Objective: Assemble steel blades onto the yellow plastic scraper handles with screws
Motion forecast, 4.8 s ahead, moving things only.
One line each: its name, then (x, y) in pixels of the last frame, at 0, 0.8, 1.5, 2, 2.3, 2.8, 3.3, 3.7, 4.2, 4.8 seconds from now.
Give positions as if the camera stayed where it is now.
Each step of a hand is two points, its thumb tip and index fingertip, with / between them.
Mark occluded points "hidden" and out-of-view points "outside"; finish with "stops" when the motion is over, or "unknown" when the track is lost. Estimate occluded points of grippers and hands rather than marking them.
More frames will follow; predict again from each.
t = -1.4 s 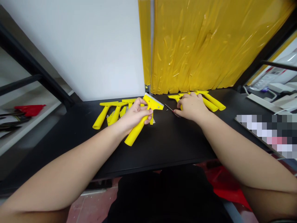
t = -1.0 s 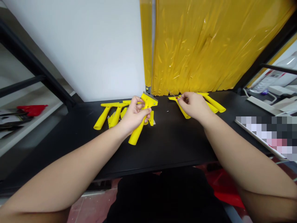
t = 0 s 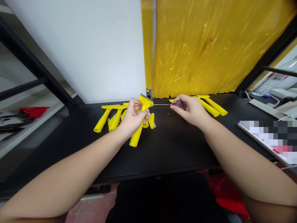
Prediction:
yellow scraper with fitted blade: (141, 121) (140, 121) (141, 120) (142, 115) (141, 115) (143, 115) (144, 116) (144, 117) (148, 118) (148, 118)
small red-handled screwdriver: (169, 105) (168, 105) (169, 107) (169, 107) (167, 106) (168, 108) (168, 109) (169, 110) (167, 112) (167, 113)
left hand: (150, 111)/(140, 105) (151, 111)/(140, 107) (151, 111)/(140, 107) (151, 114)/(144, 107) (150, 112)/(145, 105) (151, 116)/(147, 110) (153, 121)/(150, 114) (150, 122)/(149, 117) (152, 121)/(155, 117) (149, 123)/(154, 118)
right hand: (171, 108)/(174, 107) (168, 107)/(169, 106) (170, 102)/(173, 114) (169, 101)/(174, 113) (164, 108)/(171, 114) (166, 108)/(170, 112) (167, 109)/(166, 115) (166, 111)/(167, 117) (164, 112)/(166, 117) (162, 113)/(167, 120)

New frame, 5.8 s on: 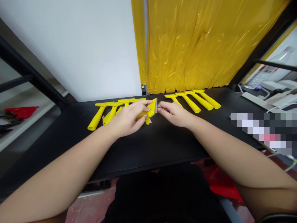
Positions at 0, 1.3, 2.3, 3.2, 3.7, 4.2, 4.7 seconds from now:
yellow scraper with fitted blade: (141, 114) (132, 117) (138, 125) (139, 127) (137, 121) (137, 121) (135, 119)
small red-handled screwdriver: (160, 108) (168, 104) (162, 105) (167, 101) (165, 102) (164, 102) (162, 102)
left hand: (144, 116)/(148, 113) (144, 106)/(137, 100) (155, 120)/(149, 113) (155, 117)/(147, 110) (147, 107)/(140, 103) (148, 108)/(139, 103) (147, 108)/(137, 103)
right hand: (157, 110)/(161, 114) (166, 111)/(165, 111) (151, 113)/(157, 114) (158, 109)/(159, 105) (166, 106)/(167, 105) (164, 105)/(165, 105) (163, 100)/(163, 107)

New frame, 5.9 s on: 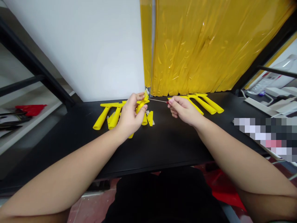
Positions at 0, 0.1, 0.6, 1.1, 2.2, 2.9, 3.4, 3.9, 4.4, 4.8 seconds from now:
yellow scraper with fitted blade: (139, 113) (139, 112) (139, 114) (138, 114) (142, 111) (144, 111) (136, 112) (145, 109) (162, 110) (173, 107)
small red-handled screwdriver: (167, 102) (167, 104) (166, 104) (166, 104) (163, 112) (162, 112) (161, 118) (166, 123) (179, 105) (180, 109)
left hand: (149, 110)/(144, 102) (149, 111)/(144, 102) (149, 110)/(145, 103) (147, 108)/(144, 102) (146, 112)/(148, 107) (147, 113)/(154, 104) (142, 100)/(133, 96) (152, 98)/(152, 96) (163, 108)/(162, 105) (168, 104)/(168, 100)
right hand: (168, 100)/(171, 107) (168, 99)/(172, 110) (167, 101)/(169, 108) (164, 105)/(167, 109) (160, 114)/(165, 118) (158, 113)/(164, 120) (160, 121)/(162, 125) (166, 128)/(167, 130) (176, 111)/(180, 107) (179, 115)/(181, 108)

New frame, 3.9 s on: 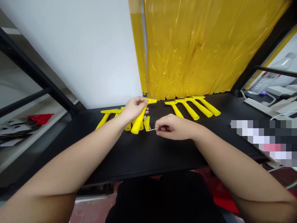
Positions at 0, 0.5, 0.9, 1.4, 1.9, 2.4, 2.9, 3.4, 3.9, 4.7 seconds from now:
yellow scraper with fitted blade: (141, 116) (159, 115) (169, 112) (163, 112) stops
small red-handled screwdriver: (161, 128) (177, 109) (178, 112) (176, 112) (178, 111) (171, 107) (176, 99) (163, 118) (158, 137) (161, 139)
yellow scraper handle: (142, 121) (142, 121) (142, 121) (142, 121) (142, 121) (142, 121) (140, 117) (134, 103) (128, 102) (132, 109)
left hand: (148, 104)/(148, 102) (160, 113)/(159, 109) (165, 108)/(165, 104) (169, 113)/(167, 112) (170, 113)/(167, 110) (136, 114)/(139, 112) (144, 118)/(144, 119) (137, 109)/(136, 106) (132, 111)/(125, 105) (136, 112)/(132, 105)
right hand: (159, 134)/(161, 135) (172, 116)/(176, 111) (176, 119)/(177, 112) (176, 117)/(177, 112) (176, 115)/(177, 113) (169, 108)/(169, 108) (176, 101)/(171, 98) (161, 123)/(159, 121) (155, 137)/(153, 135) (150, 128)/(150, 127)

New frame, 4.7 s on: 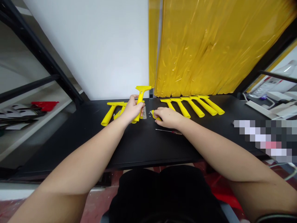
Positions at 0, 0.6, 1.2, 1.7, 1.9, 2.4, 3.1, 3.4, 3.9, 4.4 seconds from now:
steel scraper blade: (153, 113) (153, 113) (154, 116) (154, 116) (155, 116) (156, 115) (156, 117) stops
right hand: (157, 121)/(157, 120) (162, 115)/(160, 115) (159, 119)/(159, 119) (160, 120)/(159, 117) (160, 118)/(159, 116) (162, 115)/(158, 113) (160, 121)/(159, 118) (161, 122)/(159, 119) (163, 119)/(161, 119) (163, 120)/(161, 118)

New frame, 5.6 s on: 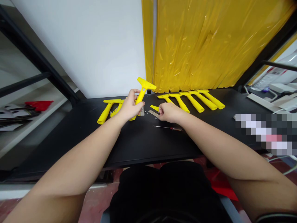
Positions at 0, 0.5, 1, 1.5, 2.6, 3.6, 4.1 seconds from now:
yellow scraper handle: (141, 96) (141, 95) (142, 96) (146, 101) (149, 107) (150, 109) (152, 109)
steel scraper blade: (155, 114) (155, 115) (156, 113) (169, 95) (166, 101) (165, 103) (164, 106)
left hand: (143, 104)/(140, 94) (143, 105)/(141, 94) (143, 105)/(141, 93) (143, 110)/(147, 97) (144, 113)/(153, 103) (145, 114)/(155, 105) (151, 116)/(163, 111)
right hand: (162, 119)/(160, 115) (161, 119)/(161, 114) (161, 119)/(159, 111) (168, 98)/(169, 97) (165, 103)/(166, 96) (162, 103)/(165, 99) (158, 106)/(163, 104)

